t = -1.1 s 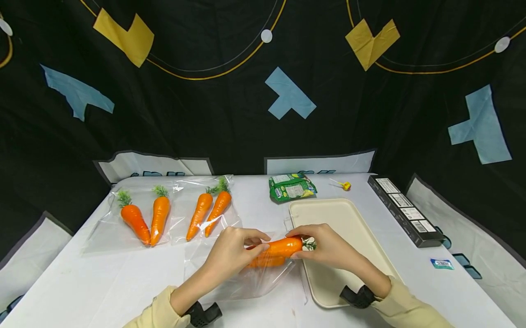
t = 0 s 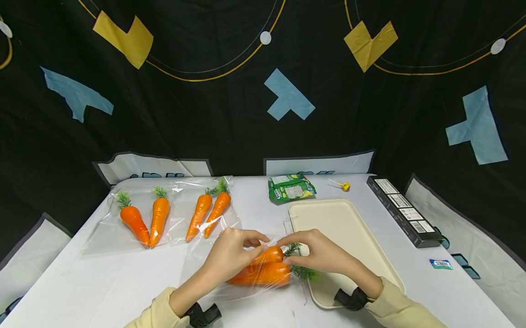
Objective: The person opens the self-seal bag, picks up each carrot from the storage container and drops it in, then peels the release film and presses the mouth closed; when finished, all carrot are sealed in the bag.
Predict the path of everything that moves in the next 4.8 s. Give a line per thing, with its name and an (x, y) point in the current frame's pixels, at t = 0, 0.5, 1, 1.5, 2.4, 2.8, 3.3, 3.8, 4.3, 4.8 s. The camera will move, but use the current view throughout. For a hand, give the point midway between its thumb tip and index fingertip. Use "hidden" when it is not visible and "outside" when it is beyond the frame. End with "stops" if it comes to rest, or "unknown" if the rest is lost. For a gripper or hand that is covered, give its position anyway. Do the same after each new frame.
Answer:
clear self-seal bag: (238, 273) (238, 274) (238, 273) (238, 272) (250, 271) (256, 268) (254, 268) (255, 269) (254, 272) (251, 276)
orange toy carrot: (264, 257) (264, 257) (264, 257) (263, 259) (268, 258) (267, 253) (256, 253) (256, 255) (256, 263) (258, 266)
orange toy carrot: (262, 275) (262, 274) (262, 274) (260, 275) (251, 268) (254, 266) (277, 251) stops
left hand: (260, 244) (259, 243) (259, 242) (259, 241) (255, 231) (253, 225) (251, 222) (254, 223) (258, 234) (267, 236)
right hand: (274, 252) (285, 259) (285, 268) (285, 270) (291, 236) (288, 223) (289, 217) (294, 218) (300, 224) (305, 234)

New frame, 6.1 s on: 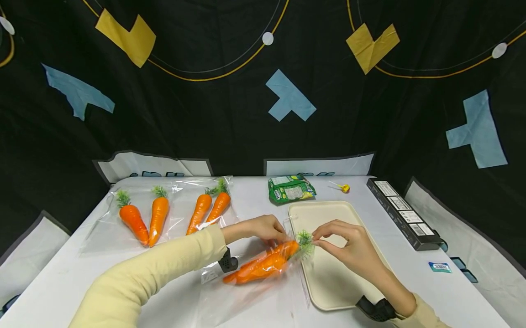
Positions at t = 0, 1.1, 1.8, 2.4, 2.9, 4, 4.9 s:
clear self-seal bag: (251, 277) (266, 266) (274, 247) (270, 229) (265, 229) (258, 219) (260, 217)
orange toy carrot: (262, 268) (267, 264) (273, 244) (265, 237) (260, 242) (260, 242) (268, 245)
orange toy carrot: (261, 260) (270, 240) (259, 235) (250, 228) (246, 234) (241, 241) (247, 248)
left hand: (281, 240) (262, 212) (244, 199) (230, 195) (230, 197) (216, 203) (224, 203)
right hand: (308, 240) (317, 232) (317, 199) (303, 182) (293, 189) (281, 180) (287, 183)

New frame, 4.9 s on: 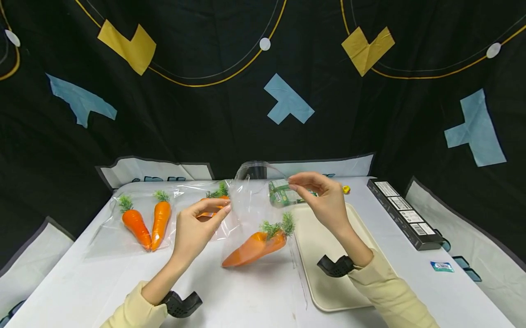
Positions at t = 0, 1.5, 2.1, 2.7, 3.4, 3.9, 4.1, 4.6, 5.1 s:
thin release film strip: hidden hidden hidden hidden hidden (236, 178) (237, 178) (253, 173) (278, 169)
left hand: (224, 205) (224, 193) (225, 196) stops
right hand: (285, 184) (303, 176) (244, 187) (224, 183) (224, 180) (233, 178) (236, 176) (252, 168) (284, 161)

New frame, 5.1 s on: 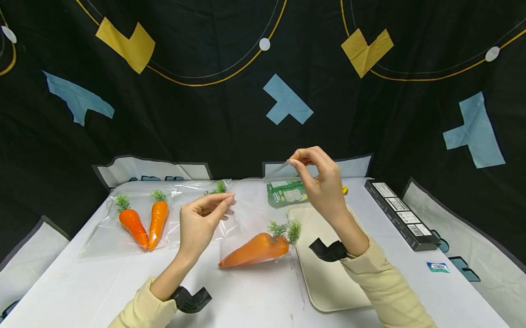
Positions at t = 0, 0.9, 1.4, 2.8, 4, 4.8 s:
clear self-seal bag: (263, 223) (263, 223) (263, 223) (258, 224) (256, 225) (248, 222)
orange toy carrot: (270, 251) (270, 250) (270, 251) (264, 251) (262, 251) (255, 250)
orange toy carrot: (248, 250) (248, 250) (248, 250) (241, 251) (240, 252) (233, 250)
thin release film strip: (277, 169) (319, 168) (341, 167) (386, 205) (318, 249) (293, 252)
left hand: (226, 198) (227, 198) (227, 198) (222, 197) (220, 197) (212, 193)
right hand: (284, 161) (339, 159) (370, 156) (390, 179) (311, 223) (284, 227)

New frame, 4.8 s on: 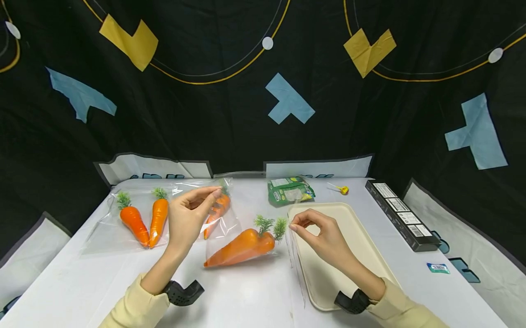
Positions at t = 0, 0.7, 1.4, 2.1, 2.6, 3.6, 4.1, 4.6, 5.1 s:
left hand: (214, 191) (207, 187) (207, 187) (207, 188) (207, 188) (208, 188) (208, 193) (207, 198) (207, 200)
right hand: (286, 225) (281, 216) (281, 213) (280, 213) (277, 214) (287, 193) (294, 190) (298, 193) (299, 194)

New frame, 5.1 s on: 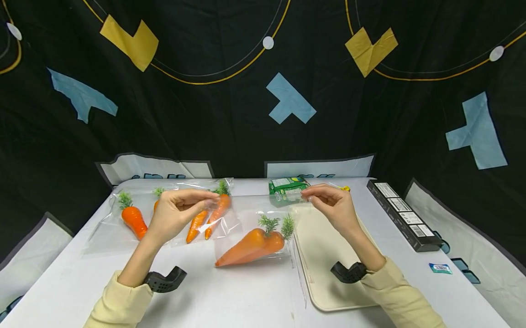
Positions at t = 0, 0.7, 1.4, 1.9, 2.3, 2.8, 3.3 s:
clear self-seal bag: (257, 229) (258, 228) (256, 230) (252, 244) (246, 255) (246, 248) (249, 252)
orange toy carrot: (265, 247) (266, 247) (265, 248) (261, 262) (254, 281) (251, 274) (250, 274)
orange toy carrot: (243, 247) (244, 246) (242, 247) (238, 261) (233, 276) (234, 267) (235, 266)
left hand: (208, 200) (211, 200) (206, 203) (200, 213) (200, 213) (212, 198) (218, 204)
right hand: (300, 195) (297, 197) (299, 199) (298, 210) (288, 212) (280, 200) (279, 207)

